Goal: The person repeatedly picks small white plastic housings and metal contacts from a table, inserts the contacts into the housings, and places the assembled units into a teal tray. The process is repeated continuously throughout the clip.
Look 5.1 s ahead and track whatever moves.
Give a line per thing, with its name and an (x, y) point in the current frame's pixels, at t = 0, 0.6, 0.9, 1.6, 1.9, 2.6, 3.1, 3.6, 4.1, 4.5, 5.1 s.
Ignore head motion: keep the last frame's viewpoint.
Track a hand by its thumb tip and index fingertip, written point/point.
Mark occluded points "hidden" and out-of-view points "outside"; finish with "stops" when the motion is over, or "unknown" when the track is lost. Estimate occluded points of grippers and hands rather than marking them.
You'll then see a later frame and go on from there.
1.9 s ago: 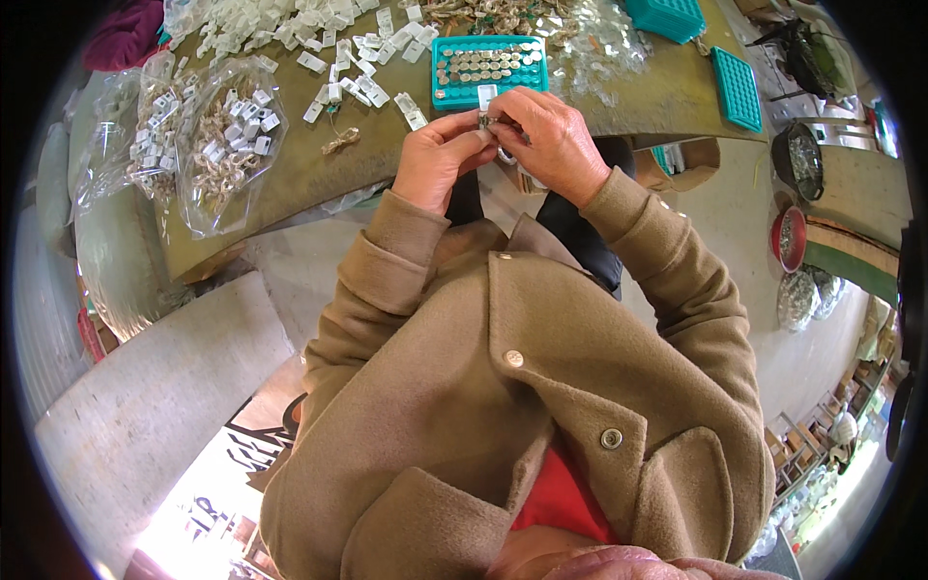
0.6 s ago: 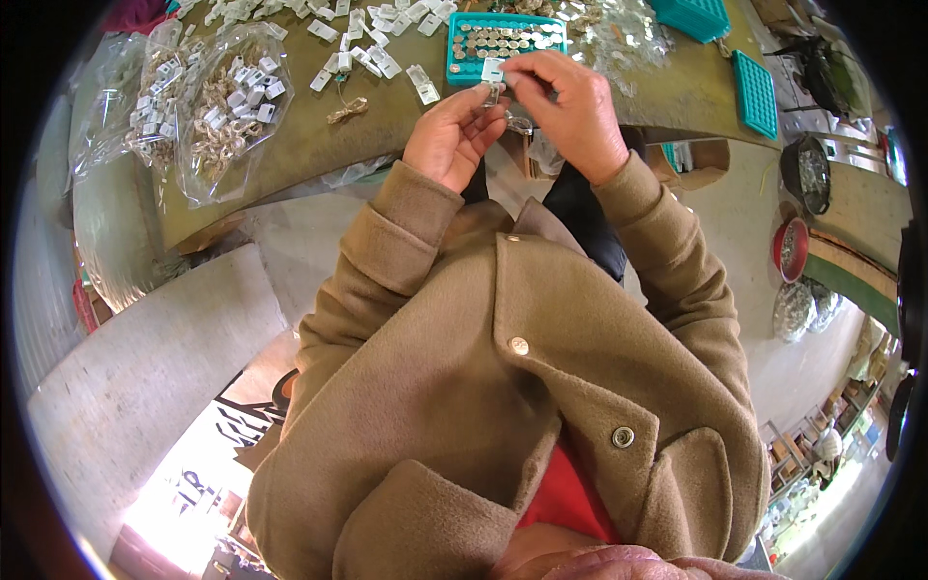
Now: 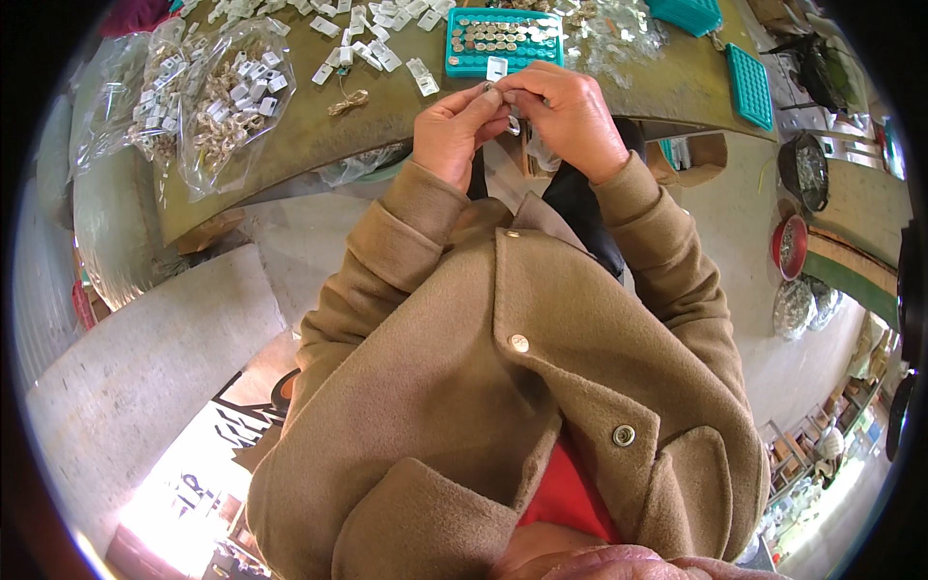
white plastic housing with LED string attached: (496, 74) (503, 83) (508, 84) (517, 83) (529, 96) (523, 115) (545, 148) (542, 132) (533, 125) (535, 122) (505, 119)
left hand: (490, 90)/(499, 90) (501, 102)/(512, 95) (503, 106)/(511, 99) (503, 105)/(513, 94) (505, 106)/(520, 104) (502, 105)/(522, 115) (531, 137)/(540, 140) (538, 126)/(552, 137) (517, 111)/(542, 127) (515, 109)/(536, 126) (494, 107)/(503, 123)
right hand: (516, 91)/(507, 81) (520, 93)/(509, 76) (525, 94)/(520, 83) (527, 83)/(522, 74) (523, 94)/(509, 103) (527, 140)/(511, 96) (541, 163)/(542, 127) (607, 121)/(611, 96) (606, 113)/(604, 109) (551, 120)/(547, 115) (526, 116)/(524, 112)

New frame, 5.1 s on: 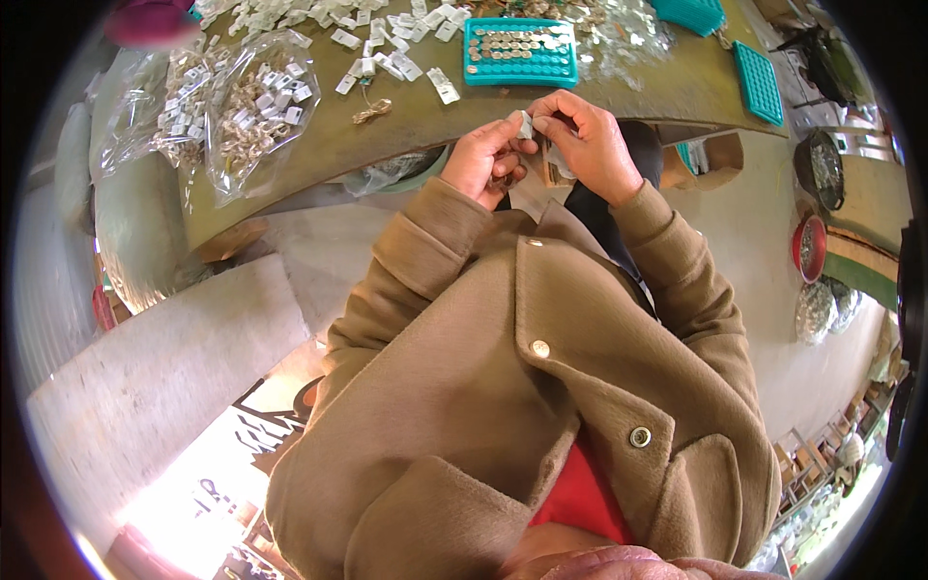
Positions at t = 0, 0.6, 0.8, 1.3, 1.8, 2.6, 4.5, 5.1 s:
white plastic housing with LED string attached: (523, 125) (366, 130) hidden hidden hidden (427, 141) (475, 167) hidden
white hinged plastic housing: (442, 86) (442, 86) (442, 86) (442, 86) (442, 86) (442, 86) (494, 123) (491, 102)
coiled LED string with green circuit board: (371, 110) (371, 110) (383, 108) (421, 146) (463, 161) (497, 150) (532, 172) (531, 177)
left hand: (512, 113)/(522, 129) (359, 96)/(366, 104) (370, 86)/(362, 96) (422, 111)/(421, 114) (453, 111)/(458, 115) (469, 130)/(472, 129) (481, 135)/(492, 119) (486, 126)/(485, 103)
right hand: (543, 121)/(541, 117) (459, 116)/(459, 113) (444, 128)/(444, 126) (432, 101)/(420, 85) (475, 107)/(478, 96) (520, 107)/(523, 106) (512, 124)/(509, 123) (514, 124)/(511, 128)

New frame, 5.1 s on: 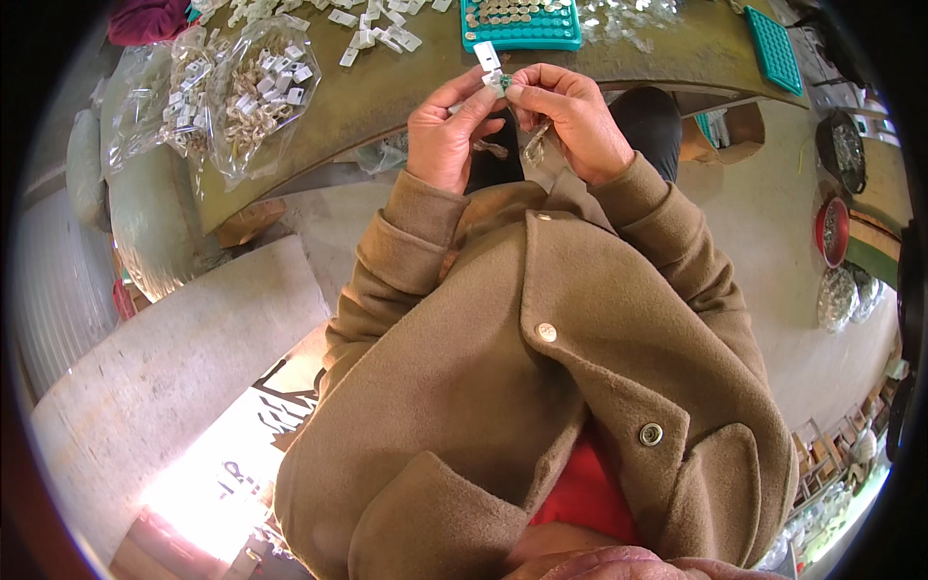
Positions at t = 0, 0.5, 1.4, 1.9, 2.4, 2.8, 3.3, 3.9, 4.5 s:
white hinged plastic housing: (490, 67) (507, 68) (470, 76) (471, 71) (504, 74) (505, 67) (494, 48) (495, 47) (485, 44)
coiled LED string with green circuit board: (535, 141) (523, 137) (537, 87) (532, 81) (536, 107) (537, 106) (525, 94) (514, 93) (515, 87)
left hand: (486, 92)/(485, 69) (504, 92)/(499, 71) (463, 81)/(474, 77) (457, 78)/(472, 73) (505, 89)/(511, 83) (505, 84)/(517, 78) (489, 65)/(501, 60) (496, 70)/(503, 60) (483, 61)/(489, 56)
right hand: (514, 87)/(511, 92) (509, 90)/(510, 92) (518, 90)/(529, 80) (515, 84)/(517, 74) (562, 4)/outside (551, 11)/(543, 3) (535, 26)/(534, 18) (507, 60)/(507, 50) (518, 47)/(510, 40)

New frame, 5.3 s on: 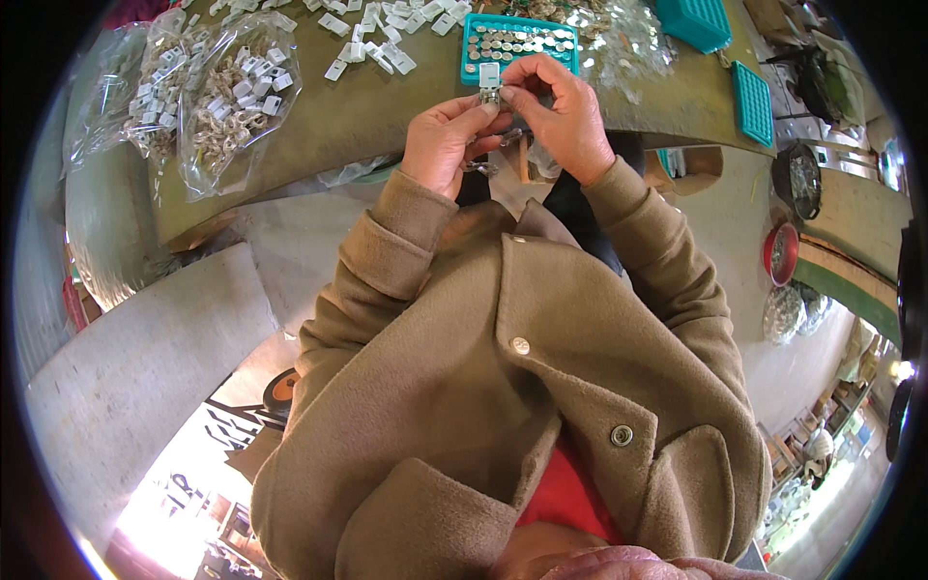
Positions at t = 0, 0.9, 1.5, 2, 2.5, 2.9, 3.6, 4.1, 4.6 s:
white plastic housing with LED string attached: hidden hidden (484, 161) (485, 169) (505, 177) (516, 167) (516, 166) (514, 171) hidden
white hinged plastic housing: (489, 84) (509, 93) (517, 113) (508, 119) (535, 151) (542, 136) (547, 131) (548, 132) (533, 133)
coiled LED string with green circuit board: (510, 138) (522, 154) (530, 165) (539, 163) (547, 161) (539, 183) (532, 188) (526, 189) (512, 190)
left hand: (487, 105)/(497, 99) (498, 115)/(504, 102) (494, 120)/(507, 119) (487, 106)/(505, 121) (520, 133)/(531, 147) (540, 130)/(552, 133) (534, 119)/(549, 127) (533, 120)/(551, 131) (530, 127)/(538, 144)
right hand: (509, 91)/(510, 76) (508, 99)/(515, 84) (524, 106)/(498, 108) (511, 139)/(499, 102) (535, 162)/(536, 129) (613, 128)/(628, 102) (620, 114)/(619, 110) (568, 130)/(563, 125) (554, 138)/(551, 130)

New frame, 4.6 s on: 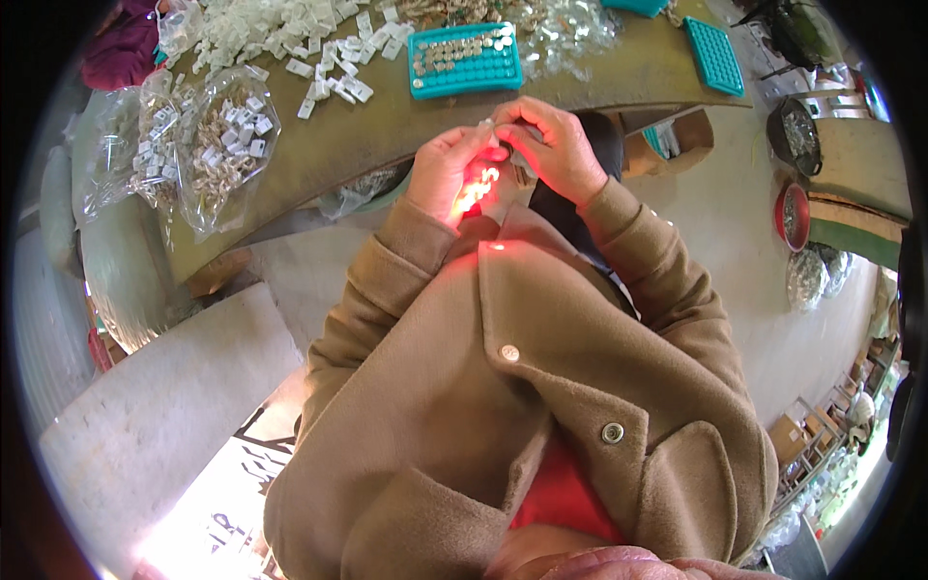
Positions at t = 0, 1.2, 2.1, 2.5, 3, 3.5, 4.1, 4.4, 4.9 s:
white hinged plastic housing: (486, 130) (467, 132) hidden hidden hidden hidden hidden hidden hidden
coiled LED string with green circuit board: hidden hidden hidden hidden (519, 5) (437, 33) (451, 143) (452, 143) (461, 120)
left hand: (480, 125)/(493, 141) (464, 110)/(486, 127) (227, 111)/(223, 107) (246, 120)/(230, 111) (381, 93)/(383, 81) (426, 46)/(439, 39) (431, 92)/(445, 101) (437, 105)/(445, 108) (456, 120)/(459, 118)
right hand: (507, 131)/(503, 124) outside (503, 3)/outside (516, 11)/(515, 2) (519, 5)/(522, 3) (454, 42)/(460, 36) (452, 79)/(436, 72) (464, 84)/(457, 73) (465, 104)/(466, 102)

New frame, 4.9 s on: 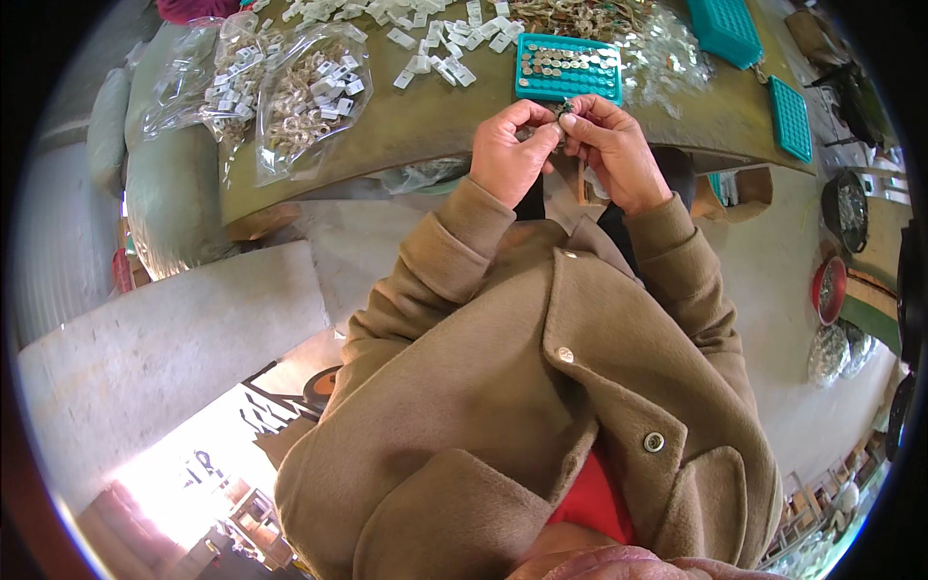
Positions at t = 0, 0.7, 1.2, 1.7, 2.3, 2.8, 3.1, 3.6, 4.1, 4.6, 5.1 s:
coiled LED string with green circuit board: (561, 128) (544, 156) (535, 166) (565, 165) (577, 173) (559, 172) (555, 174) (565, 160) (569, 153) (555, 130) (546, 142)
white hinged plastic housing: (407, 72) (423, 72) (448, 76) (511, 132) (530, 111) (533, 100) (540, 98) (546, 93) (550, 96) (513, 105) (511, 98)
left hand: (556, 126)/(558, 125) (434, 74)/(420, 59) (443, 83)/(438, 75) (490, 119)/(495, 125) (532, 124)/(537, 107) (532, 119)/(528, 95) (531, 119)/(531, 96) (534, 115)/(537, 91) (538, 117)/(538, 96) (506, 109)/(522, 105) (497, 106)/(511, 104)
right hand: (569, 113)/(570, 112) (558, 121)/(561, 121) (541, 131)/(544, 132) (541, 130)/(541, 129) (568, 118)/(567, 127) (556, 118)/(553, 122) (553, 121)/(552, 124) (549, 117)/(545, 117) (552, 115)/(549, 118) (558, 120)/(564, 113) (554, 120)/(556, 116)

